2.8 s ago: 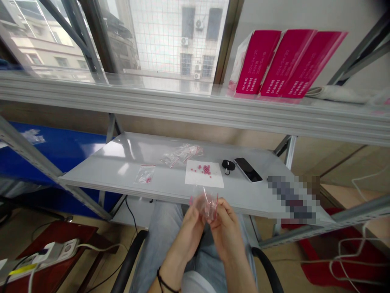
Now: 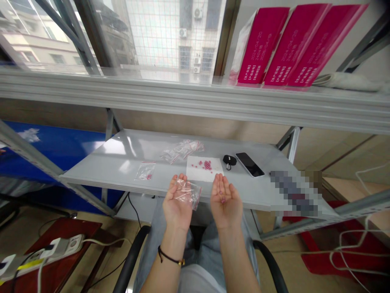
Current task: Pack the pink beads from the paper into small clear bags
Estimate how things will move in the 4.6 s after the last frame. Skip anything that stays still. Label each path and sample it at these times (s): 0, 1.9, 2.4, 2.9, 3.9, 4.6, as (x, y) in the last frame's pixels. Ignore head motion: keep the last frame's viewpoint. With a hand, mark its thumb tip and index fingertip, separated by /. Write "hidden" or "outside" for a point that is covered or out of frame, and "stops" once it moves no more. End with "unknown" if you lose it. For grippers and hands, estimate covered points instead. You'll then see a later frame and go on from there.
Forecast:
small clear zip bag: (188, 193) (165, 149) (162, 153) stops
small clear zip bag: (145, 171) (145, 171) (145, 172) (159, 184) (199, 206) (195, 215)
left hand: (178, 185)/(176, 177) (160, 145)/(158, 139) (152, 165)/(148, 163) (160, 193)/(167, 181) (199, 211)/(202, 204) (197, 220)/(198, 233)

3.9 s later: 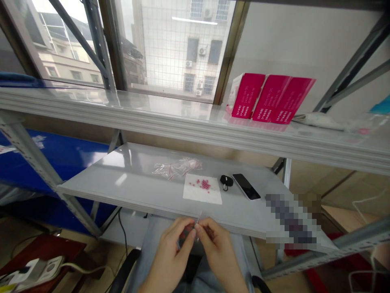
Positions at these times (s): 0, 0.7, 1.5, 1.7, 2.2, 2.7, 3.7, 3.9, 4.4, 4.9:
small clear zip bag: (196, 224) (192, 234) (187, 236) (188, 232) (192, 228) (191, 230) (189, 228) (188, 226) (185, 224) (156, 185)
left hand: (195, 232)/(199, 224) (193, 242)/(193, 257) (182, 235)/(181, 246) (184, 234)/(184, 246) (200, 254)/(207, 239) (179, 209)/(180, 205) (185, 219)/(185, 204) (189, 227)/(184, 204) (176, 213)/(178, 200) (148, 177)/(151, 177)
right hand: (197, 225)/(195, 234) (190, 250)/(193, 265) (192, 234)/(195, 246) (192, 237)/(189, 232) (200, 225)/(200, 230) (190, 232)/(196, 218) (203, 217)/(196, 213) (202, 217)/(196, 213) (202, 218)/(197, 214) (224, 187)/(223, 181)

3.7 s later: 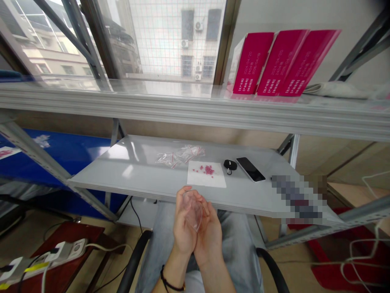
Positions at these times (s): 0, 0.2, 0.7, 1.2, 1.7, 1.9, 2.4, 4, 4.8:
small clear zip bag: (192, 212) (191, 210) (188, 208) (158, 174) (150, 161) (152, 166) stops
left hand: (189, 204)/(188, 190) (193, 211)/(187, 190) (179, 199)/(181, 187) (150, 167)/(153, 166) (150, 161)/(150, 154) (171, 166)/(173, 156) (213, 179)/(206, 162) (166, 233)/(187, 220) (195, 199)/(193, 182)
right hand: (206, 201)/(200, 198) (206, 201)/(200, 197) (206, 202)/(201, 198) (228, 172)/(226, 166) (223, 158)/(221, 155) (224, 153)/(220, 153) (216, 151)/(213, 152) (242, 220)/(232, 216) (218, 197)/(217, 187)

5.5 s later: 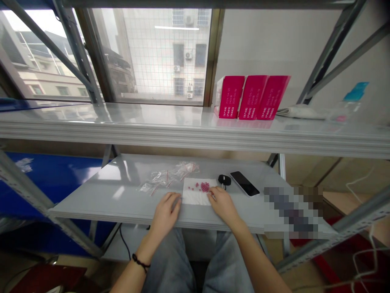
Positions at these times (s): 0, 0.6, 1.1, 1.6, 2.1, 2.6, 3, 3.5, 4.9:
small clear zip bag: (147, 188) (149, 187) (151, 190) (162, 193) (182, 205) (194, 214) (200, 221) (198, 233) (194, 236)
left hand: (180, 200)/(183, 196) (155, 191)/(152, 186) (150, 191)/(151, 190) (163, 197)/(166, 196) (189, 205)/(188, 203) (199, 216)/(198, 221) (201, 224)/(201, 225) (199, 235)/(201, 238) (201, 243)/(195, 239)
right hand: (210, 192)/(207, 193) (209, 193)/(207, 193) (208, 194)/(207, 196) (209, 193)/(207, 195) (208, 193)/(207, 196) (203, 190)/(203, 192) (200, 193)/(199, 197) (208, 215)/(206, 216) (206, 226)/(202, 224)

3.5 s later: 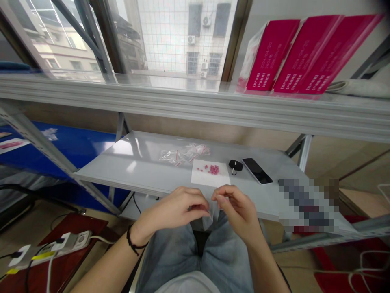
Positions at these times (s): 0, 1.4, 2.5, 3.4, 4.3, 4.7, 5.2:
small clear zip bag: (210, 212) (204, 214) (200, 171) (199, 171) (198, 169) (198, 169) (194, 168)
left hand: (208, 213)/(210, 216) (209, 220)/(203, 216) (196, 174)/(196, 168) (195, 176)/(195, 171) (192, 176)/(194, 171) (193, 175)/(193, 170) (191, 173)/(192, 167)
right hand: (219, 196)/(216, 197) (216, 206)/(212, 204) (211, 169)/(208, 170) (200, 167)/(196, 167) (202, 163)/(199, 164) (201, 160)/(197, 161) (199, 166)/(198, 169)

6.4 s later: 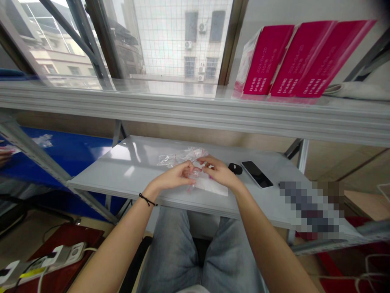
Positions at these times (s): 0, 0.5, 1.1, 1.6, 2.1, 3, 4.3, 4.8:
small clear zip bag: (196, 175) (200, 186) (204, 214) (202, 222) (207, 217) (211, 223) (209, 223) (208, 225)
left hand: (196, 183)/(192, 174) (200, 194)/(198, 178) (199, 209)/(198, 201) (194, 205)/(196, 210) (200, 202)/(204, 206) (211, 211)/(212, 214) (207, 210)/(209, 216) (207, 211)/(208, 218)
right hand: (202, 167)/(196, 163) (204, 179)/(205, 181) (216, 204)/(214, 208) (214, 211)/(212, 207) (221, 207)/(221, 196) (214, 210)/(212, 213) (210, 212)/(209, 217) (209, 215)/(208, 223)

